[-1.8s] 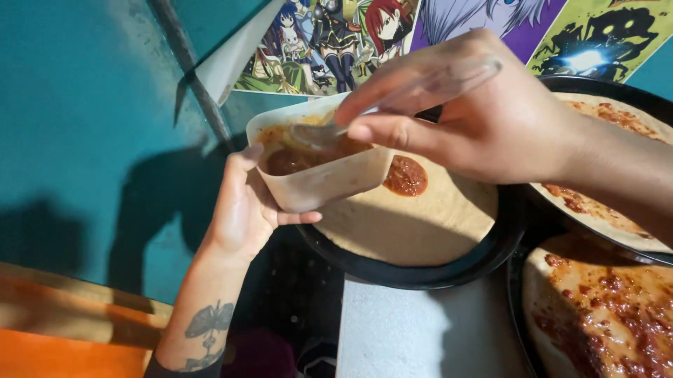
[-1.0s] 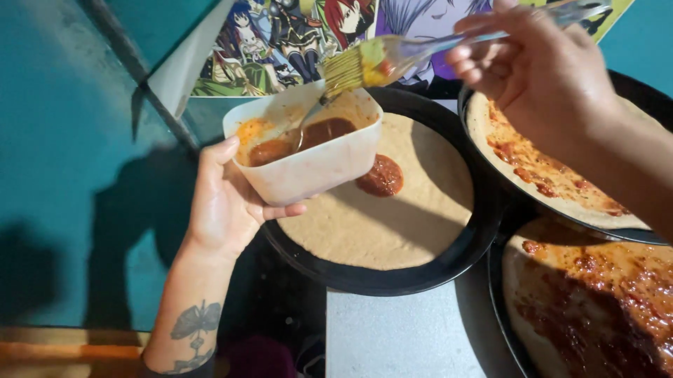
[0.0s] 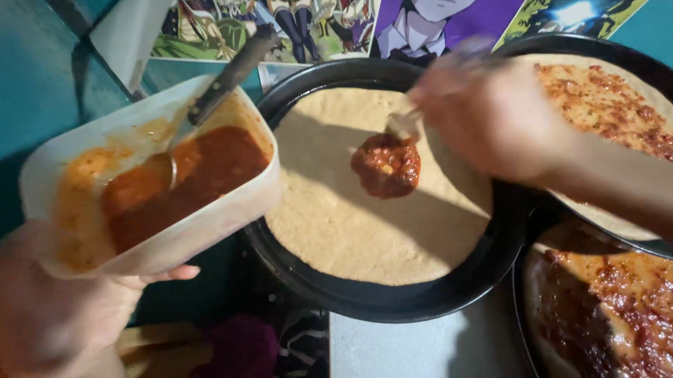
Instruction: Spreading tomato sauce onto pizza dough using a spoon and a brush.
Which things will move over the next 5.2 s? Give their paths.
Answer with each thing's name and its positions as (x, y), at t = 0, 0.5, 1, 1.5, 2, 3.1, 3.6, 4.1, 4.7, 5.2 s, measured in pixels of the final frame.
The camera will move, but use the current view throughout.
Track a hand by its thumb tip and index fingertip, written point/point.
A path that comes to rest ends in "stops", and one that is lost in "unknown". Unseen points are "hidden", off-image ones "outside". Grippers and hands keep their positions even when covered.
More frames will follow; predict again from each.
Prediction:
white plastic sauce container: (156, 176) (113, 230) (117, 282) (124, 281) (130, 281) (132, 291) (135, 287) (130, 297) (135, 296) (131, 301)
metal spoon with dark handle: (198, 113) (153, 160) (151, 213) (159, 211) (167, 212) (165, 221) (167, 219) (156, 230) stops
yellow basting brush with clear handle: (431, 94) (336, 128) (446, 190) (461, 185) (467, 263) (506, 216) (535, 157) (325, 98) (374, 137) (328, 134)
left hand: (127, 227)/(130, 183) (37, 297)/(59, 257) (82, 319)/(113, 278) (62, 297)/(137, 254) (44, 333)/(132, 258) (59, 337)/(142, 281) (65, 324)/(140, 270) outside/(29, 272) (46, 357)/(107, 292) (36, 368)/(113, 293)
right hand: (421, 102)/(417, 102) (328, 151)/(337, 133) (475, 231)/(445, 212) (480, 215)/(468, 204) (457, 280)/(455, 265) (538, 231)/(520, 230) (551, 103)/(542, 111) (322, 82)/(333, 99) (372, 150)/(364, 137) (342, 152)/(318, 136)

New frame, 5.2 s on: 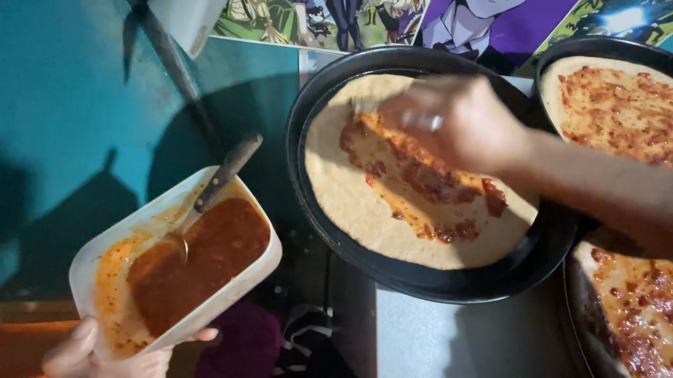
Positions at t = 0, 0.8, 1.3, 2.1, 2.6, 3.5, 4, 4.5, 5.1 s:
white plastic sauce container: (176, 264) (175, 266) (175, 261) (170, 260) (166, 251) (174, 262) (177, 264) (170, 267) (191, 271)
metal spoon with dark handle: (204, 201) (202, 203) (204, 200) (197, 199) (194, 194) (201, 203) (203, 205) (196, 206) (215, 211)
yellow basting brush with clear handle: (391, 112) (522, 107) (535, 154) (508, 99) (527, 97) (533, 86) (490, 112) (494, 137) (517, 146)
left hand: (91, 315)/(156, 256) (90, 317)/(150, 258) (108, 297)/(182, 273) (103, 273)/(161, 245) (86, 262)/(141, 236) (123, 267)/(166, 236) (121, 266)/(161, 234) (85, 246)/(134, 213) (23, 244)/(119, 185)
right hand: (402, 132)/(382, 113) (538, 106)/(530, 103) (539, 170)/(525, 162) (508, 121)/(498, 109) (528, 118)/(522, 105) (551, 55)/(544, 78) (505, 117)/(494, 115) (507, 140)/(485, 138) (538, 158)/(517, 147)

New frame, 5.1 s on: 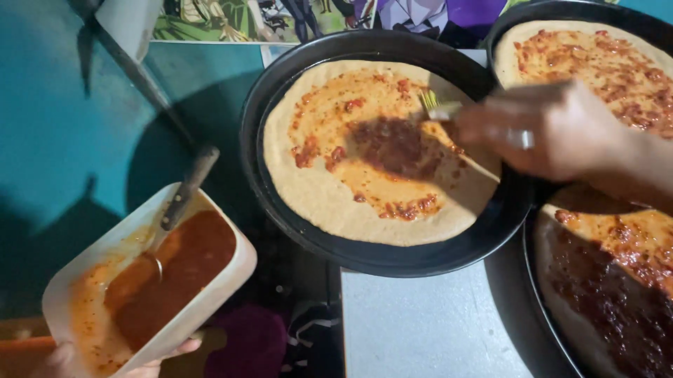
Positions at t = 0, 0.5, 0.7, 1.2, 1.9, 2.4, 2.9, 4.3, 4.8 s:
white plastic sauce container: (150, 281) (145, 290) (143, 295) (140, 305) (131, 332) (140, 327) (132, 326) (156, 306) (154, 304)
metal spoon with dark handle: (171, 218) (167, 226) (165, 230) (160, 239) (146, 264) (153, 263) (145, 261) (168, 245) (167, 241)
yellow basting brush with clear handle: (470, 119) (425, 202) (435, 124) (356, 155) (329, 97) (331, 67) (338, 52) (369, 101) (446, 63)
left hand: outside/(65, 202) (73, 346)/(137, 277) (64, 359)/(137, 288) (66, 355)/(133, 303) outside/(121, 342) outside/(129, 333) outside/(121, 317) (25, 377)/(89, 324) (53, 358)/(103, 314)
right hand: (492, 129)/(471, 120) (439, 181)/(433, 189) (434, 153)/(440, 149) (358, 165)/(393, 170) (305, 55)/(331, 77) (312, 13)/(326, 54) outside/(344, 31) (372, 108)/(369, 109) (463, 72)/(451, 65)

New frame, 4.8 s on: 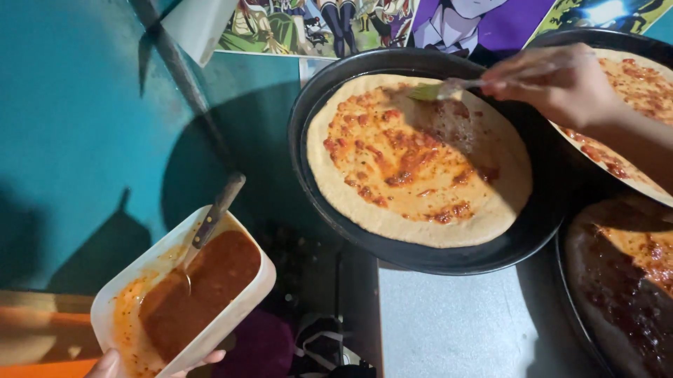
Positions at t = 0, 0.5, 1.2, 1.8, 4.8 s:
yellow basting brush with clear handle: (486, 82) (548, 166) (481, 144) (479, 177) (567, 144)
left hand: (92, 338)/(136, 302) (102, 301)/(151, 267) (120, 345)/(169, 293) (124, 359)/(154, 298) unknown
right hand: (502, 90)/(491, 84) (557, 192)/(549, 165) (488, 158)/(479, 150) (487, 182)/(485, 185) (563, 156)/(561, 147)

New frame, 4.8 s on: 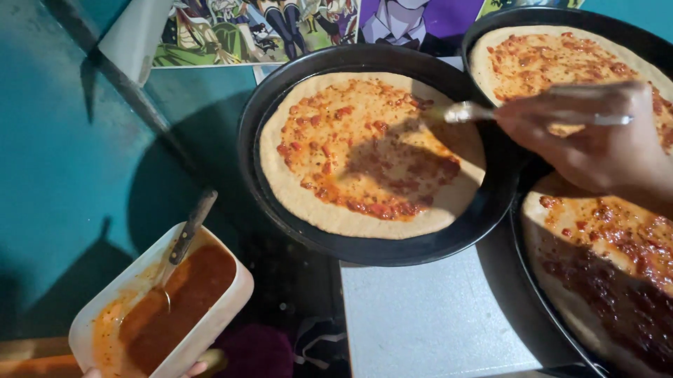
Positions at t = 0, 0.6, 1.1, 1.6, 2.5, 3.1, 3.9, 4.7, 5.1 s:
white plastic sauce container: hidden hidden (186, 313) (245, 353) (230, 333) (209, 322) (206, 278) (200, 237) (168, 251)
metal spoon with dark handle: hidden hidden (202, 257) (263, 292) (215, 308) (233, 320) (237, 260) (342, 120) (424, 89)
yellow basting brush with clear handle: (510, 116) (445, 84) (553, 77) (495, 154) (340, 323) (326, 313) (332, 267) (324, 223) (276, 240)
right hand: (508, 128)/(506, 119) (445, 93)/(441, 82) (606, 95)/(575, 101) (569, 143)/(531, 129) (294, 294)/(242, 307) (260, 311)/(221, 321) (272, 261)/(241, 251) (376, 128)/(357, 117) (433, 100)/(431, 80)

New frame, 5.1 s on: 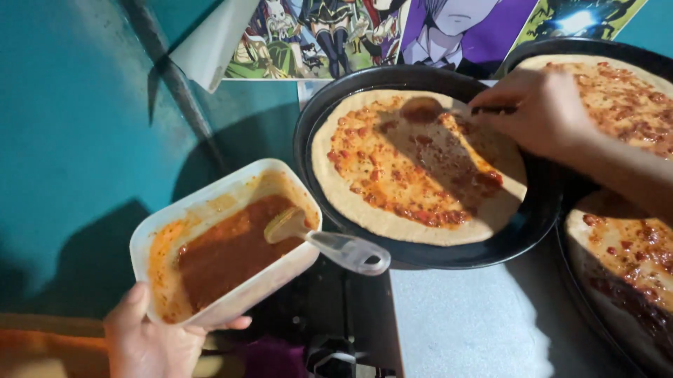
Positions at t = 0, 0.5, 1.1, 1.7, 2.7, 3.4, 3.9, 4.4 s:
white plastic sauce container: (226, 244) (239, 286) (292, 321) (288, 201) (258, 158) (170, 259) (182, 266) (189, 275)
metal spoon with dark handle: (470, 109) (480, 86) (297, 302) (302, 156) (280, 114) (195, 210) (201, 220) (206, 230)
yellow basting brush with clear handle: (324, 242) (335, 293) (402, 336) (454, 152) (483, 113) (386, 119) (470, 112) (504, 132)
left hand: (133, 287)/(191, 238) (156, 333)/(202, 278) (202, 372)/(243, 312) (181, 222)/(254, 177) (184, 175)/(238, 148) (95, 312)/(148, 256) (116, 308)/(171, 274) (133, 338)/(179, 303)
right hand: (479, 120)/(478, 101) (491, 98)/(496, 78) (337, 286)/(307, 279) (429, 188)/(425, 167) (478, 123)/(471, 114) (386, 128)/(384, 119) (473, 121)/(467, 113) (503, 142)/(493, 129)

